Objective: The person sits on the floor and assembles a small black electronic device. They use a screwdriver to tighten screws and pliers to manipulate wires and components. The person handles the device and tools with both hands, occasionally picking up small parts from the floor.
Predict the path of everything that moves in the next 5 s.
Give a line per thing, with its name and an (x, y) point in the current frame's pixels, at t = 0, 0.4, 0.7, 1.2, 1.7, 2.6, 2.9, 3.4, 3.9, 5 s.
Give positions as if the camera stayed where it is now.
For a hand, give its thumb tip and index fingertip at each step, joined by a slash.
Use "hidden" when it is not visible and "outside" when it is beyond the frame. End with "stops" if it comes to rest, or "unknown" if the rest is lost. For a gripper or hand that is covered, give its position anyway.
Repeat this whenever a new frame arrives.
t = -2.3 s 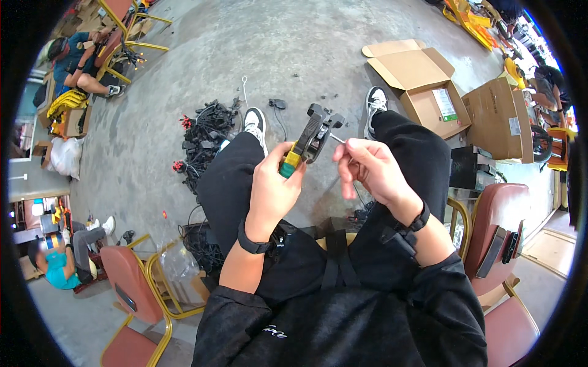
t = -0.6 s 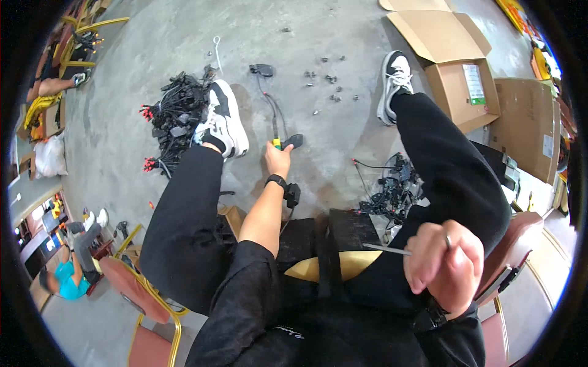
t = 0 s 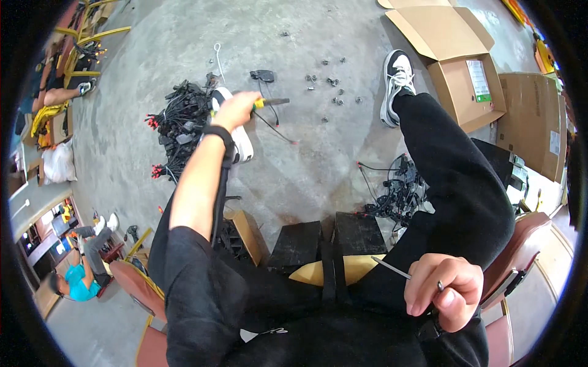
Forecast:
pliers with yellow-green handles: (262, 103) (276, 83) (349, 157) (364, 198) (318, 158) (271, 219) (299, 237) (305, 249) (325, 286) (216, 234)
silver L-shaped hex key: (404, 274) (466, 250) (469, 262) (472, 239) (470, 214) (425, 262) (407, 264) (397, 280) (372, 308) (358, 261)
black device with long wire: (273, 102) (255, 68) (264, 62) stops
black device with lever and short wire: hidden hidden hidden (379, 198) (343, 179) (364, 227) (349, 242) (347, 255) (383, 299) (237, 194)
left hand: (250, 107)/(258, 98) (264, 87)/(269, 79) (341, 161)/(346, 151) (357, 195)/(359, 191) (318, 181)/(317, 170) (299, 234)/(294, 216) (317, 258)/(312, 233) (310, 264)/(306, 239) (331, 304)/(332, 273) (205, 265)/(250, 226)
right hand: (448, 292)/(423, 305) (508, 272)/(482, 279) (530, 260)/(496, 275) (520, 227)/(499, 245) (456, 211)/(444, 195) (364, 284)/(375, 242) (340, 286)/(362, 246) (328, 304)/(334, 250) (363, 338)/(369, 290) (336, 274)/(316, 250)

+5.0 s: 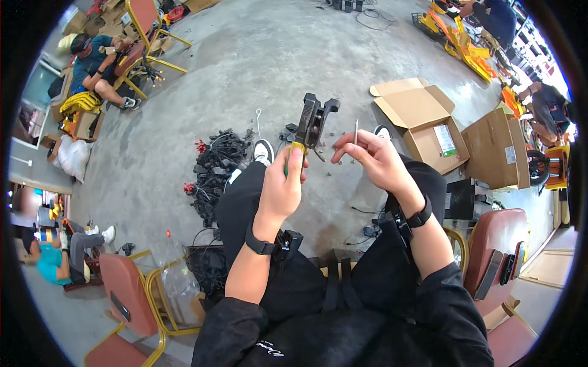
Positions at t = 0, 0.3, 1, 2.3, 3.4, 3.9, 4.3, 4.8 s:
pliers with yellow-green handles: (299, 145) (291, 137) (311, 152) (321, 156) (316, 154) stops
silver L-shaped hex key: (355, 142) (351, 131) (358, 157) (362, 143) (356, 146) (363, 166) (356, 143) (364, 166)
black device with lever and short wire: (318, 122) (309, 114) (333, 129) (342, 139) (335, 136) stops
left hand: (294, 149)/(308, 156) (283, 142)/(302, 152) (309, 158)/(319, 162) (314, 158)/(328, 172) (310, 157)/(324, 168) (313, 160)/(315, 166) (311, 157)/(321, 168) (312, 159)/(314, 165)
right hand: (348, 144)/(340, 146) (348, 130)/(343, 147) (361, 124)/(371, 158) (357, 143)/(366, 158) (350, 143)/(352, 155) (360, 132)/(364, 150) (352, 141)/(352, 148) (360, 133)/(362, 150)

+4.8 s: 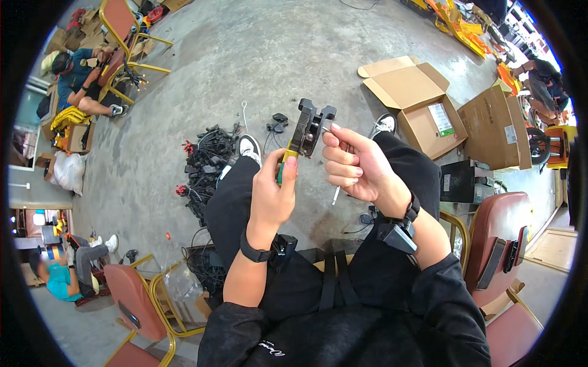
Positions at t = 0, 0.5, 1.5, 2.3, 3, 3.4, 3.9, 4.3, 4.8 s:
silver L-shaped hex key: (345, 161) (336, 139) (339, 147) (339, 142) (348, 162) (344, 163) (342, 153) stops
left hand: (289, 157)/(294, 162) (285, 154)/(299, 164) (287, 156)/(298, 161) (284, 156)/(296, 160) (288, 159)/(287, 154) (286, 159)/(290, 159) (299, 164)/(293, 153) (305, 165)/(291, 136) (302, 168)/(286, 135)
right hand: (339, 124)/(341, 144) (330, 131)/(325, 152) (334, 125)/(322, 148) (335, 126)/(324, 146) (339, 124)/(333, 143) (338, 124)/(330, 145) (322, 135)/(313, 130) stops

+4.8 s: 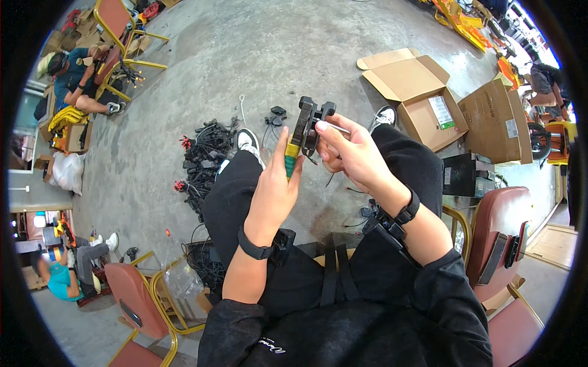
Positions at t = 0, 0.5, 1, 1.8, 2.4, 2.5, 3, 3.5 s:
silver L-shaped hex key: (343, 149) (342, 149) (342, 149) (338, 138) (340, 157) (343, 158) (335, 140) (338, 152)
left hand: (301, 161)/(284, 127) (297, 165)/(287, 134) (299, 163)/(289, 140) (286, 151)/(297, 161) (290, 154)/(289, 147) (290, 153)/(289, 147) (289, 150)/(297, 158) (288, 152)/(291, 152)
right hand: (321, 124)/(312, 126) (318, 125)/(312, 129) (319, 124)/(314, 130) (324, 126)/(323, 128) (330, 120)/(324, 139) (331, 121)/(327, 140) (326, 126)/(320, 145) (328, 123)/(324, 143)

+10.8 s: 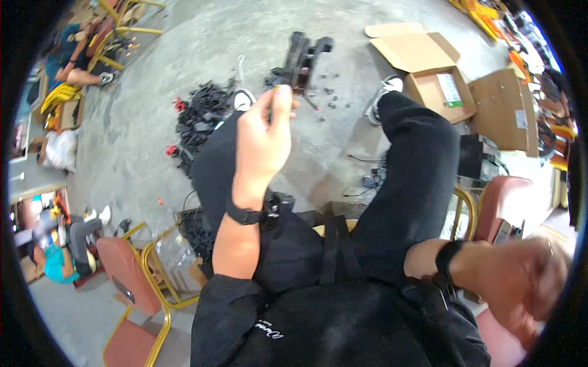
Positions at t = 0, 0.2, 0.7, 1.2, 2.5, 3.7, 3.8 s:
pliers with yellow-green handles: (284, 81) (288, 81) (288, 83) (288, 82) (298, 101) (275, 98) (277, 95)
silver L-shaped hex key: (549, 250) (485, 223) (402, 288) (401, 289) (361, 118) (349, 87) (354, 88)
black device with lever and short wire: (308, 62) (311, 61) (312, 63) (310, 63) (331, 79) (291, 65) (294, 63)
left hand: (286, 88)/(298, 102) (287, 86)/(299, 97) (287, 85)/(300, 100) (288, 86)/(298, 100) (297, 103)/(305, 107) (270, 94)/(284, 102) (271, 92)/(286, 100)

